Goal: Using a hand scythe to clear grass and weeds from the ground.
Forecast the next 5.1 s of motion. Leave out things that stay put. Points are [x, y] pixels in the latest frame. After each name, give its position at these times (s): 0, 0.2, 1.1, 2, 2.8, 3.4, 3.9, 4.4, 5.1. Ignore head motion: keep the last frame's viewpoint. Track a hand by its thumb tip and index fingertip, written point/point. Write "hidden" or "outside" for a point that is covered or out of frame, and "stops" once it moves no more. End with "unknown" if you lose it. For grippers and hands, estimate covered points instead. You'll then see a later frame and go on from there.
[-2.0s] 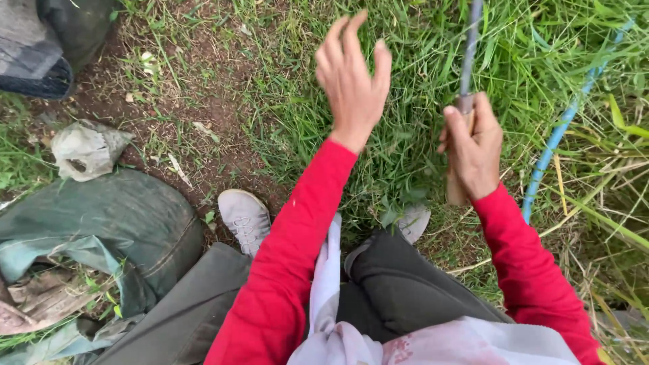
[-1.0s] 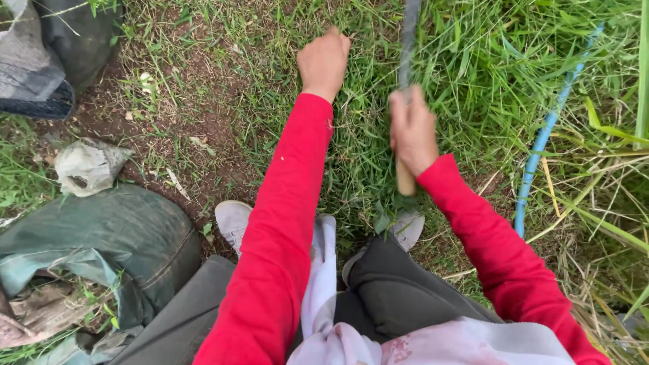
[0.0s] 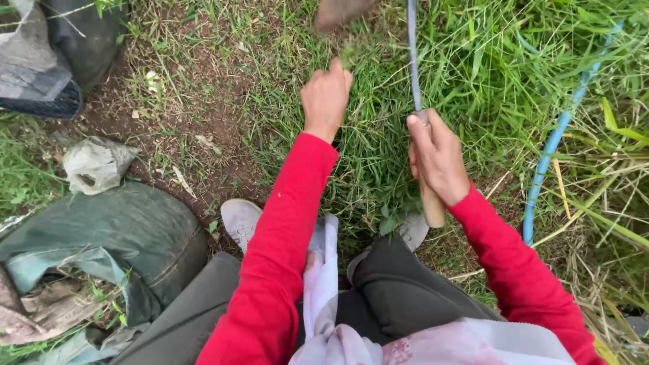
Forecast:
hand scythe with wooden handle: [416, 87] [423, 83] [410, 80] [386, 92] [414, 138] [412, 64] [373, 57] [358, 70] [369, 73]
small tuft of weeds: [350, 53] [365, 72] hidden hidden hidden hidden hidden hidden hidden
small tuft of weeds: hidden hidden hidden [326, 71] [331, 165] hidden hidden hidden hidden
left hand: [345, 70]/[339, 68] [358, 99]/[351, 94] [323, 83]/[306, 59] [333, 84]/[331, 102] [326, 139]/[301, 138] [297, 30]/[274, 40] [296, 37]/[289, 40] [299, 39]/[291, 43] [310, 113]/[304, 111]
right hand: [411, 119]/[411, 131] [410, 116]/[412, 127] [404, 111]/[405, 124] [385, 121]/[389, 130] [421, 175]/[426, 183] [406, 98]/[407, 109] [369, 88]/[372, 100] [357, 100]/[359, 117] [366, 103]/[372, 119]

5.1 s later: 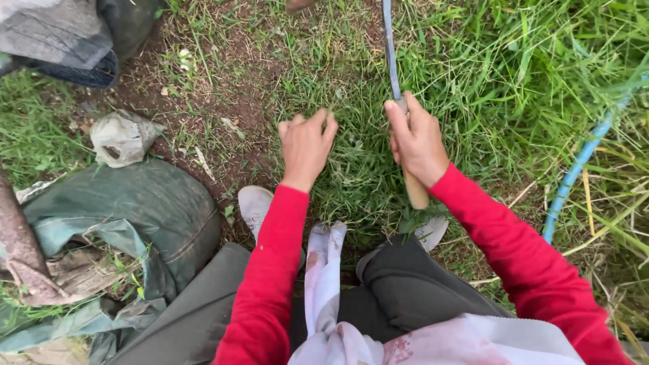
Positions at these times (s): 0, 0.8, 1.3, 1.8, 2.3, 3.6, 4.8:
hand scythe with wooden handle: [393, 77] [522, 74] [472, 18] [464, 118] [414, 27] [422, 79] [595, 160]
left hand: [333, 115]/[327, 113] outside [357, 7]/[357, 11] [358, 165]/[361, 149] [355, 148]/[364, 139] [290, 97]/[259, 73] unknown
right hand: [388, 107]/[394, 122] [505, 105]/[496, 126] [453, 48]/[447, 63] [460, 148]/[459, 162] [412, 55]/[412, 73] [424, 107]/[429, 124] [560, 201]/[549, 214]

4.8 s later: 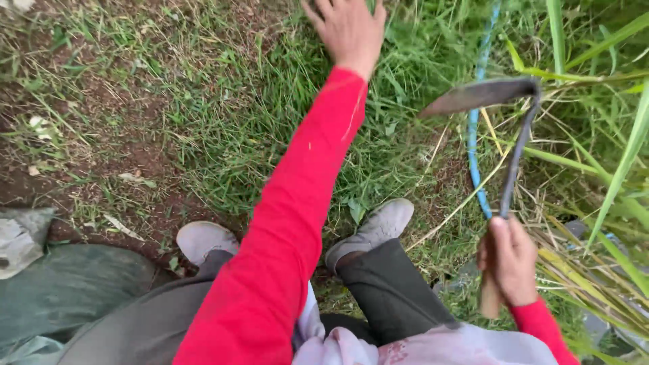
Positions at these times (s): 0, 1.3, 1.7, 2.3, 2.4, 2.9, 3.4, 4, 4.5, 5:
hand scythe with wooden handle: [512, 174] [409, 78] [415, 84] [416, 89] [418, 108] [375, 80] [454, 112] [376, 108] [388, 98] [379, 97]
handful of thin grass: hidden [344, 36] [340, 49] [350, 65] [341, 87] hidden hidden hidden hidden hidden
right hand: [493, 220]/[488, 232] [405, 107]/[405, 118] [411, 113]/[408, 123] [412, 121]/[414, 130] [412, 133]/[414, 142] [378, 111]/[381, 123] [436, 148]/[437, 161] [377, 131]/[379, 138] [387, 132]/[389, 142] [374, 134]/[379, 144]

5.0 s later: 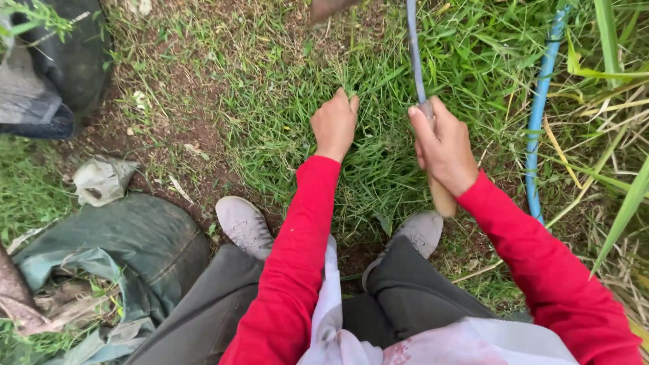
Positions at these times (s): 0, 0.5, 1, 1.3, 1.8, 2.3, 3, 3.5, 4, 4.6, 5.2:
hand scythe with wooden handle: [419, 77] [422, 63] outside outside [501, 92] [422, 24] [423, 113] [618, 113] [648, 22] outside outside
handful of thin grass: [346, 81] [367, 127] hidden hidden hidden hidden hidden hidden hidden hidden hidden
left hand: [356, 95]/[345, 102] [373, 156]/[359, 158] [363, 126]/[342, 81] [334, 87]/[343, 86] [418, 115]/[414, 107] [403, 165]/[402, 160] [253, 18]/[245, 6] outside unknown
right hand: [409, 114]/[414, 127] [412, 99]/[416, 114] outside/[492, 25] [511, 4]/[501, 22] [447, 148]/[470, 147] [409, 63]/[421, 76] [433, 154]/[443, 164] [558, 174]/[574, 189] [567, 89]/[578, 97] outside outside

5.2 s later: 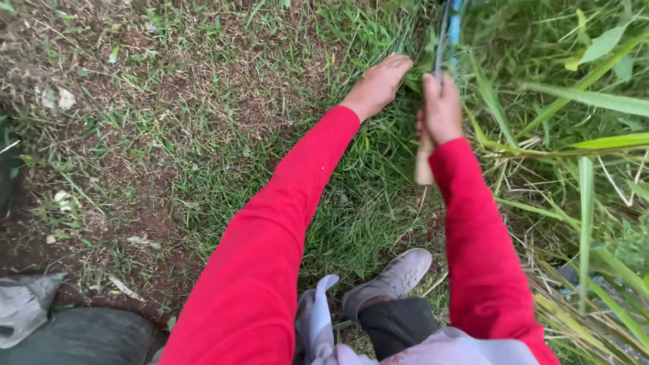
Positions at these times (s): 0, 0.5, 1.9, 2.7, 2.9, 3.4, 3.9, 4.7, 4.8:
hand scythe with wooden handle: [440, 53] [441, 53] [476, 33] [415, 90] [444, 54] [427, 149] [493, 201] [498, 160] [518, 135]
bunch of long green grass: [408, 59] [408, 74] [153, 172] hidden hidden hidden [157, 182] stops
left hand: [389, 77]/[411, 59] [387, 83]/[404, 65] [173, 189]/[162, 177] [190, 179]/[184, 176] [191, 173]/[174, 155] [223, 154]/[216, 141] unknown
right hand: [437, 69]/[435, 79] [430, 77]/[425, 90] [454, 67]/[443, 82] [410, 114]/[409, 124] [422, 80]/[422, 92] [424, 178]/[428, 185] [470, 238]/[469, 249] [483, 197]/[481, 210] [497, 174]/[493, 188]

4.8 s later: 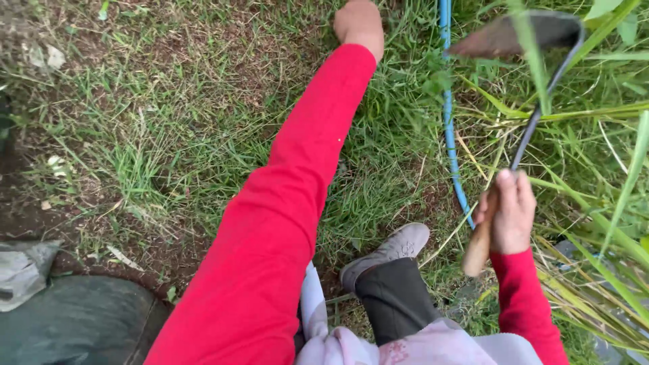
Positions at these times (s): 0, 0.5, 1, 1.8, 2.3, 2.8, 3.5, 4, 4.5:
hand scythe with wooden handle: [527, 134] [525, 107] [395, 15] [317, 132] stops
clump of grass and weeds: hidden [369, 71] [270, 207] hidden hidden hidden hidden hidden hidden
left hand: [357, 24]/[356, 27] [337, 79]/[344, 73] [266, 247]/[262, 221] [207, 265]/[190, 264] outside outside [54, 364]/[56, 363] outside outside/[93, 363]
right hand: [502, 174]/[496, 189] [504, 140]/[499, 153] [397, 39]/[396, 56] [362, 15]/[385, 9] unknown

